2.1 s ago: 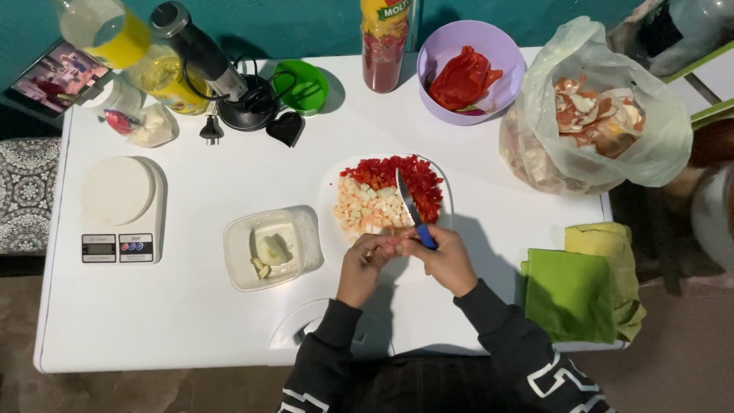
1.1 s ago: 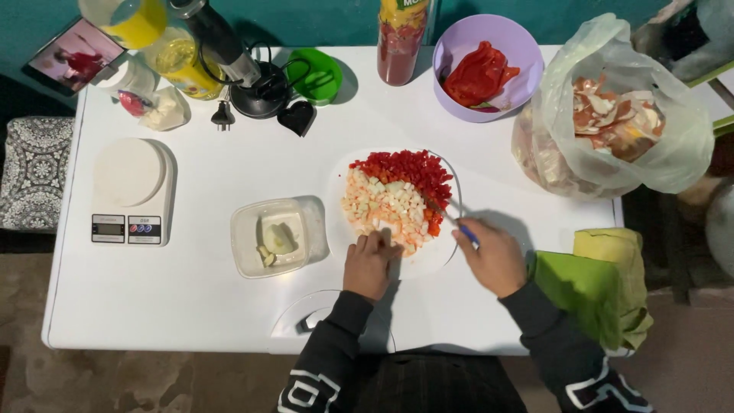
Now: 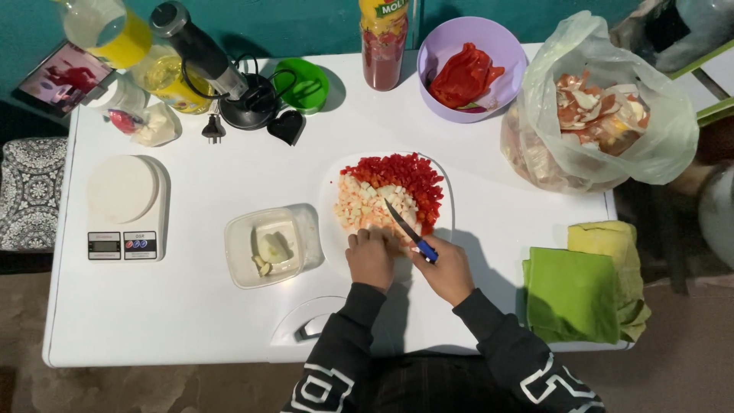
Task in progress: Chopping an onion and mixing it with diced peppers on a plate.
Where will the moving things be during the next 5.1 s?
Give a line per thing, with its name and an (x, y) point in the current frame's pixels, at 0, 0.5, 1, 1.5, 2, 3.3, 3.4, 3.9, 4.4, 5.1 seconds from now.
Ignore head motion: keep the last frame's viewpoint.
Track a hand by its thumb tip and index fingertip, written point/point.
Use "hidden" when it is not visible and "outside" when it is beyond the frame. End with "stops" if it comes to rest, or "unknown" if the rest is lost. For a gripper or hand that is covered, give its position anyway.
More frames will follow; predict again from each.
blue-handled knife: (412, 233) (431, 219) (623, 94) (635, 104) (599, 120) (385, 219) (385, 216) (406, 198) (632, 92) (649, 83)
left hand: (381, 250)/(376, 238) (410, 247)/(420, 241) (369, 232)/(367, 224) (378, 224)/(382, 214) (385, 231)/(379, 225) (392, 241)/(387, 232) (392, 241)/(387, 232) (395, 242)/(390, 233) (373, 235)/(367, 233) (346, 236)/(342, 235)
right hand: (411, 251)/(416, 246) (428, 240)/(435, 237) (607, 122)/(611, 131) (616, 139)/(623, 144) (563, 145)/(570, 144) (399, 232)/(405, 222) (401, 230)/(407, 222) (409, 226)/(405, 227) (596, 120)/(589, 130) (645, 120)/(645, 124)

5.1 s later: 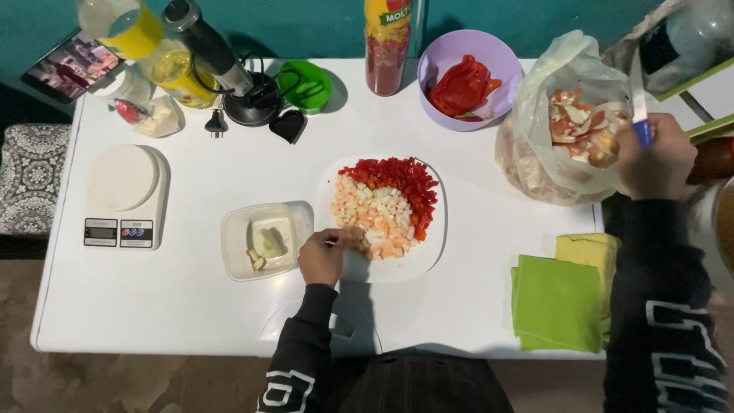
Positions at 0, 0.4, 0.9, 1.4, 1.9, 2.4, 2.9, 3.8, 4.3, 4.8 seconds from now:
blue-handled knife: (640, 106) (474, 206) (387, 229) (400, 228) (406, 219) (376, 213) (367, 218) (405, 181) (632, 110) (470, 193)
left hand: (344, 238)/(340, 237) (330, 254)/(332, 235) (348, 238)/(349, 229) (356, 221)/(357, 207) (367, 220)/(361, 210) (374, 230)/(364, 208) (370, 233)/(357, 217) (371, 240)/(372, 216) (349, 262)/(351, 249) (338, 256)/(337, 252)
right hand: (636, 140)/(636, 144) (469, 215)/(466, 189) (406, 243)/(394, 224) (414, 242)/(410, 228) (403, 239)/(409, 226) (378, 233)/(382, 222) (373, 237)/(377, 224) (403, 200)/(400, 202) (617, 135)/(614, 118) (472, 214)/(460, 186)

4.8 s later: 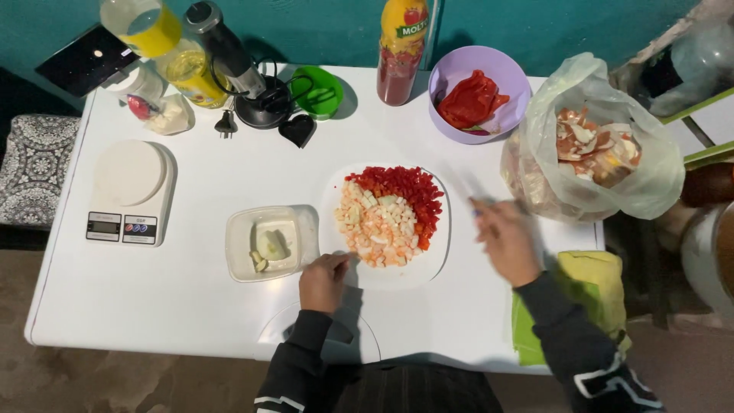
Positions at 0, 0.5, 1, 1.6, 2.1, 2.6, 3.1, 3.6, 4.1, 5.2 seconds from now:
blue-handled knife: (482, 208) (393, 232) (380, 257) (398, 266) (421, 265) (397, 257) (416, 251) (398, 257) (399, 267) (387, 267)
peeled onion chunk: (272, 243) (272, 243) (271, 242) (276, 240) (292, 250) (373, 254) stops
left hand: (346, 264)/(345, 259) (349, 273)/(347, 256) (266, 244)/(270, 229) (291, 257)/(269, 226) (303, 256)/(290, 230) (385, 264)/(361, 243) (385, 263)/(368, 233) (385, 262)/(365, 240) (377, 264)/(364, 239) (377, 263)/(359, 248)
right hand: (482, 229)/(472, 200) (407, 245)/(397, 233) (393, 267)/(392, 259) (417, 278)/(415, 271) (438, 274)/(435, 269) (413, 271)/(409, 260) (431, 276)/(423, 248) (418, 288)/(398, 254) (425, 300)/(406, 268) (409, 301)/(394, 266)

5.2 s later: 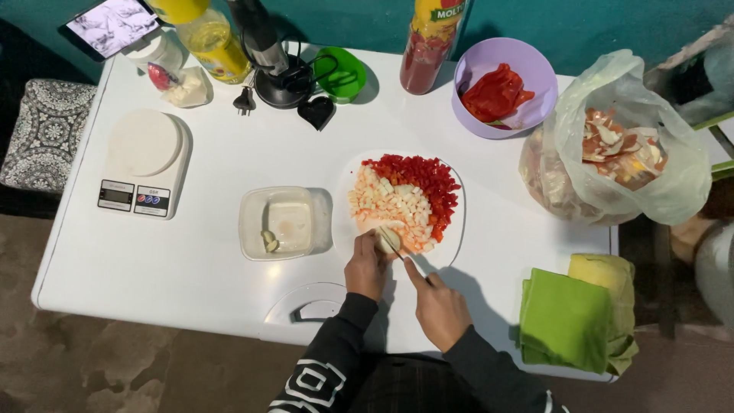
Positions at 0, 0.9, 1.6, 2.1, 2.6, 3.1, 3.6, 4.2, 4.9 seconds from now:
blue-handled knife: (404, 258) (402, 259) (403, 259) (398, 259) (399, 256) (406, 262) (411, 266) (449, 286) (445, 281)
peeled onion chunk: (388, 240) (389, 239) (390, 243) (394, 244) (395, 243) (395, 243) (401, 247) (401, 253) (408, 251)
left hand: (392, 254)/(376, 237) (388, 253)/(375, 239) (376, 262)/(383, 230) (377, 254)/(386, 230) (377, 255)/(385, 232) (372, 255)/(386, 233) (377, 254)/(390, 232) (381, 251)/(398, 226) (392, 264)/(416, 238)
right hand: (424, 294)/(411, 258) (422, 299)/(407, 260) (403, 280)/(412, 254) (397, 271)/(409, 277) (399, 269)/(411, 275) (408, 279)/(421, 283) (415, 281)/(427, 288) (459, 306)/(472, 315) (452, 324)/(455, 292)

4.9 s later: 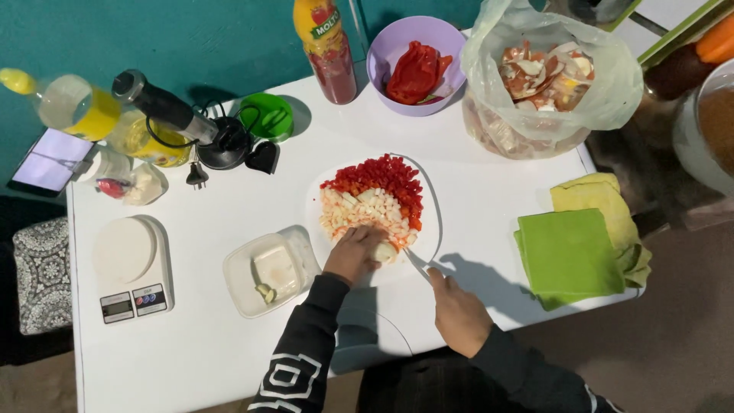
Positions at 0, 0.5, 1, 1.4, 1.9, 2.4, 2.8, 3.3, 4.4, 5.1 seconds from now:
blue-handled knife: (421, 266) (404, 261) (392, 256) (387, 253) (396, 260) (386, 259) (377, 254) (375, 260) (372, 266) (373, 269)
peeled onion chunk: (383, 250) (380, 252) (369, 246) (367, 245) (367, 247) (363, 249) (362, 247) (360, 252) stops
left hand: (374, 268)/(386, 236) (375, 268)/(369, 234) (374, 258)/(353, 235) (370, 257)/(355, 238) (369, 259)/(354, 240) (368, 260)/(351, 240) (365, 260)/(351, 242) (365, 261)/(351, 248) stops
right hand: (442, 303)/(434, 272) (418, 301)/(412, 265) (407, 291)/(400, 258) (405, 287)/(395, 255) (416, 292)/(403, 261) (407, 289)/(393, 258) (396, 286)/(384, 254) (393, 293)/(379, 260) (391, 299)/(376, 267) (390, 301)/(371, 267)

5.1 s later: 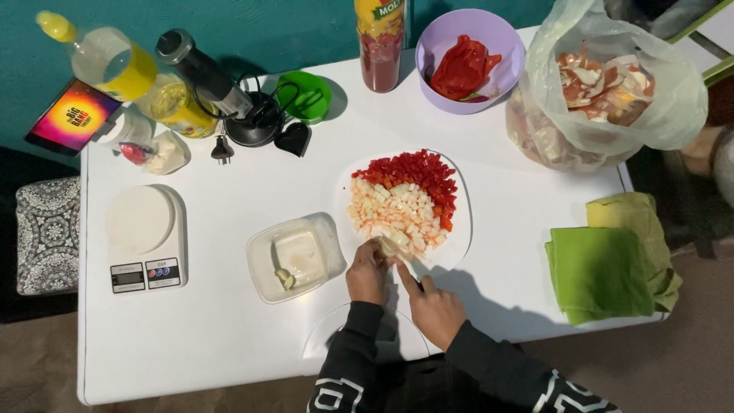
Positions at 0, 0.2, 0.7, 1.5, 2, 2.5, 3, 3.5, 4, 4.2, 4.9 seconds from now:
blue-handled knife: (405, 262) (400, 257) (409, 262) (417, 256) (407, 250) (413, 258) (398, 248) (416, 257) (401, 249) (399, 248) (406, 255)
left hand: (393, 257)/(377, 242) (393, 254)/(378, 244) (394, 256)/(381, 244) (393, 254)/(394, 230) (391, 254)/(385, 240) (393, 250)/(385, 243) stops
right hand: (419, 296)/(403, 259) (420, 292)/(402, 256) (433, 300)/(419, 264) (436, 289)/(427, 257) (429, 283)/(416, 251) (436, 292)/(423, 259) (421, 279)/(406, 247) (444, 289)/(425, 260) (427, 276)/(407, 249) (425, 274)/(406, 247) (436, 282)/(412, 253)

